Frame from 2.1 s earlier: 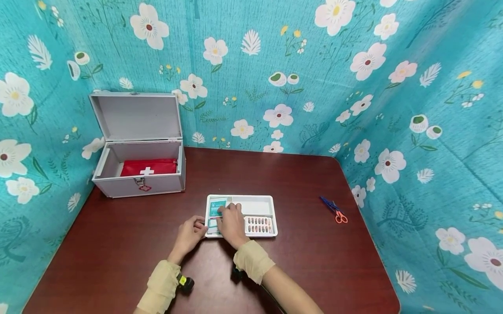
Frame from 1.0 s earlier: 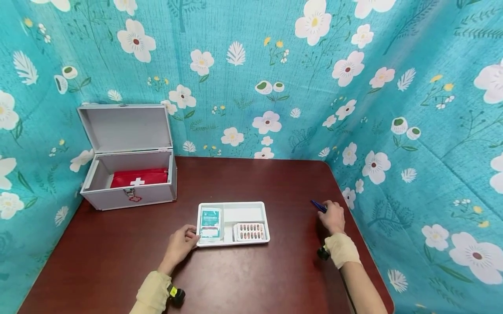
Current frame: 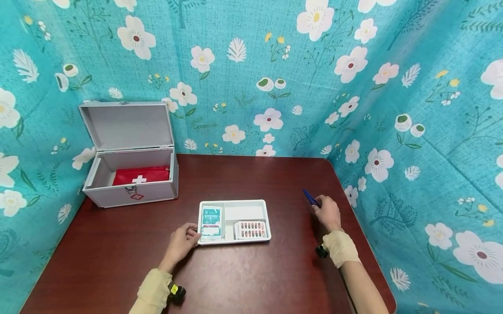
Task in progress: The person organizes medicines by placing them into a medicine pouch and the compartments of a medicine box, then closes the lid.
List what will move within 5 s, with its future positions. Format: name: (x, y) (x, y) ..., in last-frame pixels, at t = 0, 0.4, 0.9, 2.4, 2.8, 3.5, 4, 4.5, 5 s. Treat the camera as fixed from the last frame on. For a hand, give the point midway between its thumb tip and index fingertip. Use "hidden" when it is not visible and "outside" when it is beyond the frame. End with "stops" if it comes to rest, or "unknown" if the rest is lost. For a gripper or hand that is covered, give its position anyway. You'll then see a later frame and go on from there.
blue plastic tweezers: (311, 199) (289, 197) (257, 202) (241, 215) stops
small orange-handled scissors: (331, 216) (331, 216) (331, 216) (331, 216) (331, 211) (334, 217) (303, 206) (264, 202) (247, 206)
right hand: (319, 204) (298, 203) (268, 206) (301, 199) (336, 212) (338, 222) (310, 207) (271, 203) (256, 204)

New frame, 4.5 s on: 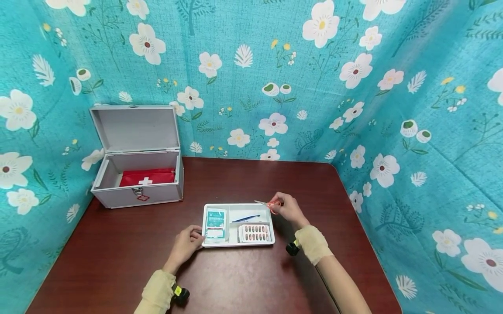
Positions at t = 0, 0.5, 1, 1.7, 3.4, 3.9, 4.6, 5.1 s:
small orange-handled scissors: (269, 204) (252, 208) (250, 207) (230, 165) stops
white compartment tray: (238, 225) (238, 225) (238, 225) (238, 225) (238, 226) (259, 207) (244, 192) (229, 193)
silver first aid case with hinged lid: (140, 180) (140, 180) (140, 180) (140, 180) (145, 180) (171, 186) (221, 204) (227, 206)
left hand: (207, 236) (207, 235) (207, 235) (207, 235) (107, 183) (137, 185) (186, 201) (190, 202)
right hand: (275, 206) (260, 207) (261, 208) (266, 206) (275, 229) (296, 217) (283, 199) (270, 198)

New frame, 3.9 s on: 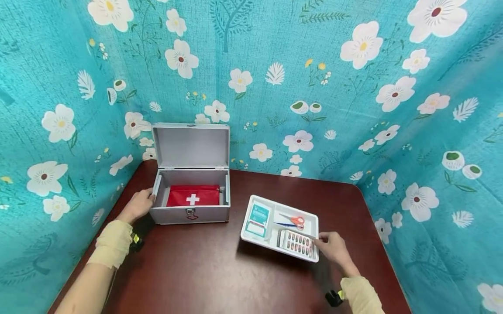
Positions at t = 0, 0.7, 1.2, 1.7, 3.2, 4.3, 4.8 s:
white compartment tray: (281, 229) (266, 213) (252, 214) (245, 216) (246, 223) (246, 223) hidden
silver first aid case with hinged lid: (192, 196) (240, 221) (246, 224) (245, 224) (246, 222) (246, 214) (249, 209)
left hand: (159, 193) (206, 214) (209, 216) (210, 215) (207, 158) (219, 206) (227, 215)
right hand: (318, 242) (306, 222) (292, 220) (286, 220) (298, 166) (285, 219) (284, 223)

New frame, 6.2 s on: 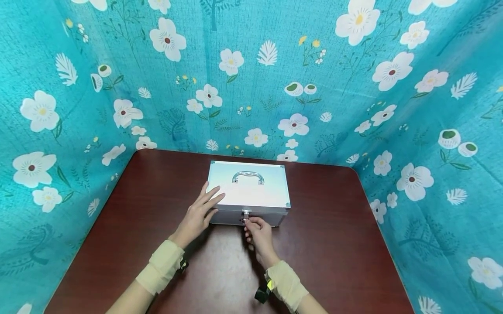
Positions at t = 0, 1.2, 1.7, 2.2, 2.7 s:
right hand: (249, 221) (249, 223) (250, 222) (250, 221) (260, 223)

